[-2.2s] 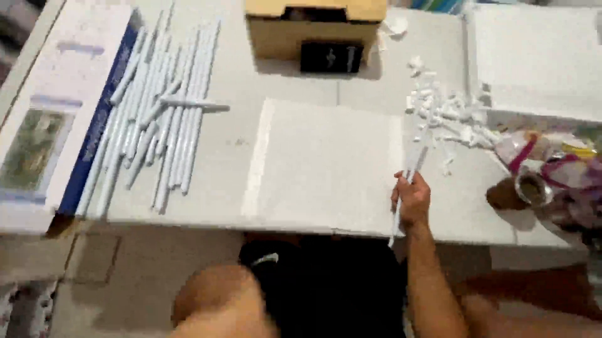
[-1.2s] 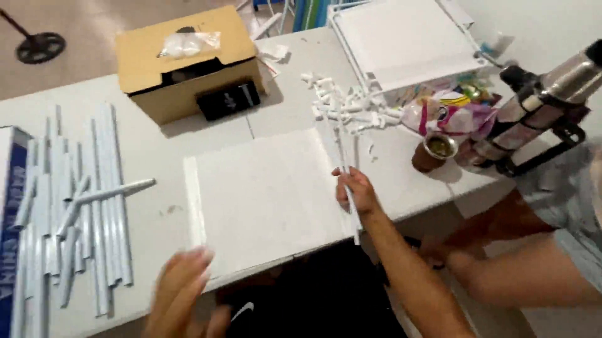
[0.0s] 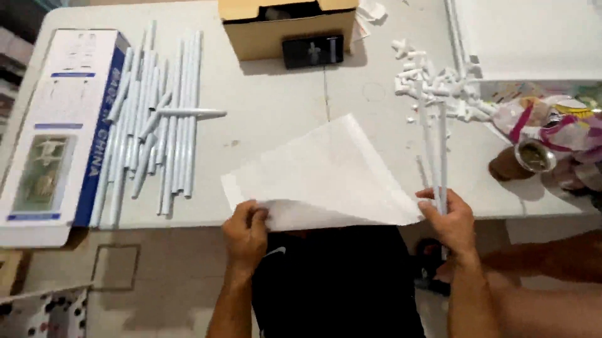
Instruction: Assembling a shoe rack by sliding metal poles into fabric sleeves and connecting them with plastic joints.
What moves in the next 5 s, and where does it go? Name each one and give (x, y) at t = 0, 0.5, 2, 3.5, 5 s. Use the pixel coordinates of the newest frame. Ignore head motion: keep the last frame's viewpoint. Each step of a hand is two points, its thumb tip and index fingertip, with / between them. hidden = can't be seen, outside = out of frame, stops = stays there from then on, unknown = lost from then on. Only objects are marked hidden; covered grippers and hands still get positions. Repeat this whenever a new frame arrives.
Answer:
white fabric shelf sheet: (325, 180) (326, 185) (275, 222) (255, 217) (265, 187)
white metal pole: (431, 160) (379, 190) (393, 199) (344, 189) (313, 157)
white metal pole: (443, 183) (406, 211) (430, 217) (409, 198) (395, 162)
left hand: (261, 206)/(261, 206) (255, 180)/(259, 179) (303, 169)/(309, 173) (352, 190)/(344, 193) (368, 166)/(372, 164)
right hand: (419, 205)/(421, 195) (402, 243)/(399, 239) (436, 225)/(433, 216) (410, 186)/(413, 190) (408, 177)/(407, 176)

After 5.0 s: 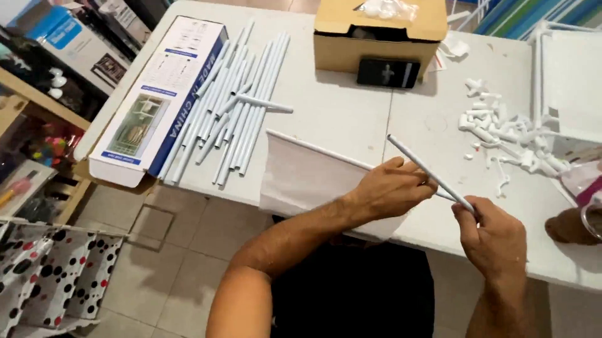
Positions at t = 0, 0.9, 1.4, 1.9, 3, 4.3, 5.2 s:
white fabric shelf sheet: (320, 183) (332, 170) (334, 169) stops
white metal pole: (367, 168) (367, 115) stops
white metal pole: (450, 190) (472, 241) (467, 255) (471, 301) (451, 302) stops
left hand: (423, 187)/(427, 186) (379, 156)/(385, 149) (350, 243)/(365, 217) (366, 249)/(381, 225) (373, 240)/(377, 224) (374, 241)/(376, 224) (368, 245)/(373, 227)
right hand: (461, 207)/(459, 206) (469, 253)/(468, 250) (466, 258)/(464, 257) (465, 301)/(464, 296) (447, 306)/(444, 299) (448, 301)/(444, 296) (447, 300)/(441, 295)

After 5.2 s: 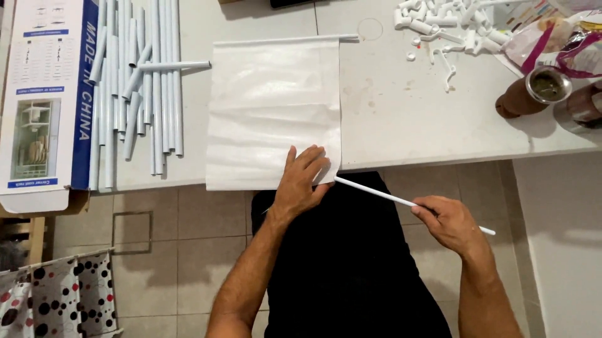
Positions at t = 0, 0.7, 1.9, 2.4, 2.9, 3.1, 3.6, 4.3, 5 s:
white fabric shelf sheet: (275, 114) (272, 112) (297, 110) (295, 109) (296, 108) (292, 105) (286, 109) stops
white metal pole: (415, 205) (425, 199) (308, 160) (309, 167) (310, 164) (299, 155) (297, 166) stops
left hand: (329, 181)/(329, 162) (333, 178)/(325, 175) (364, 168)/(359, 168) (339, 167)/(339, 167) (318, 162)/(322, 160) (281, 151)/(285, 152) (274, 150)/(278, 143) stops
right hand: (414, 207)/(409, 204) (420, 197)/(419, 197) (381, 170)/(380, 165) (370, 168)/(371, 155) (367, 159)/(372, 155) (361, 149)/(368, 144) (320, 16)/(319, 13) (308, 10)/outside (310, 14)/outside

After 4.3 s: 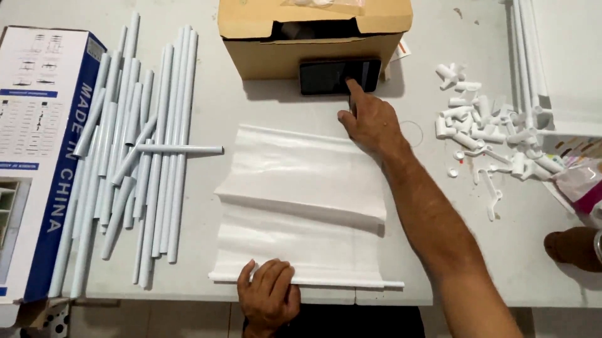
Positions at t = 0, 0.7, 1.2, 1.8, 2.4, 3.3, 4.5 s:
left hand: (287, 279)/(293, 271) (287, 278)/(293, 270) (287, 277)/(293, 270) (287, 277)/(293, 270) (288, 277)/(293, 270) (287, 277)/(294, 270) (303, 308)/(306, 306)
right hand: (343, 113)/(349, 82) (343, 114)/(343, 89) (344, 114)/(340, 101) (344, 111)/(348, 84) (342, 115)/(341, 91) (351, 106)/(351, 85) (399, 283)/(400, 269)

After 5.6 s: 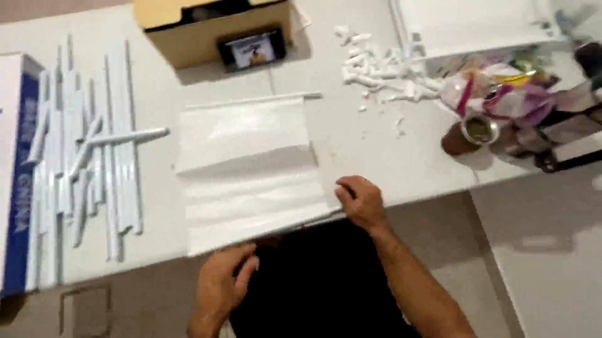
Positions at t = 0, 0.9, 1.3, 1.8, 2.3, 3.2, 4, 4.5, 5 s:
white plastic corner joint: hidden hidden hidden hidden (332, 83) (331, 91) (325, 87) (322, 85) (314, 81)
right hand: (338, 188)/(338, 183) (350, 172)/(343, 177) (367, 113)/(368, 99) (378, 53)/(374, 50) (327, 87)/(332, 73) (336, 81)/(328, 79) (325, 79)/(318, 82) (322, 78)/(315, 82) (315, 72)/(308, 71)

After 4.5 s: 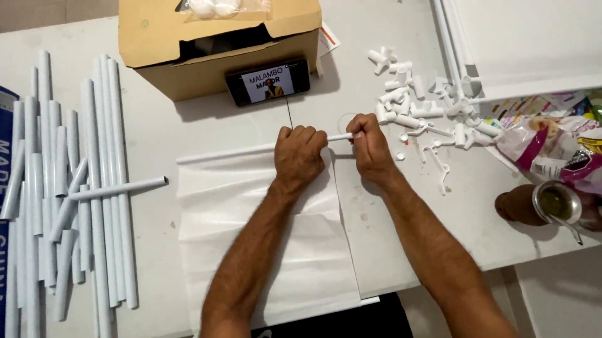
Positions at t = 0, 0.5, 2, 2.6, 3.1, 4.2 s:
white fabric shelf sheet: (265, 235) (261, 231) (259, 240) (256, 235) (261, 246) (260, 250)
white metal pole: (268, 148) (263, 145) (258, 169) stops
white metal pole: (293, 317) (293, 317) (277, 335) (283, 332) outside outside
white plastic corner joint: (358, 135) (349, 129) (346, 151) stops
white plastic corner joint: hidden hidden (428, 304) (413, 321) (389, 312) (393, 322)
left hand: (312, 138)/(320, 147) (317, 133)/(321, 140) outside/(365, 325) (334, 320)/(363, 299) outside/(371, 322) outside
right hand: (360, 129)/(352, 134) (352, 124)/(343, 120) (417, 307)/(420, 300) (409, 323)/(403, 306) (373, 304)/(373, 314) (380, 326)/(381, 312)

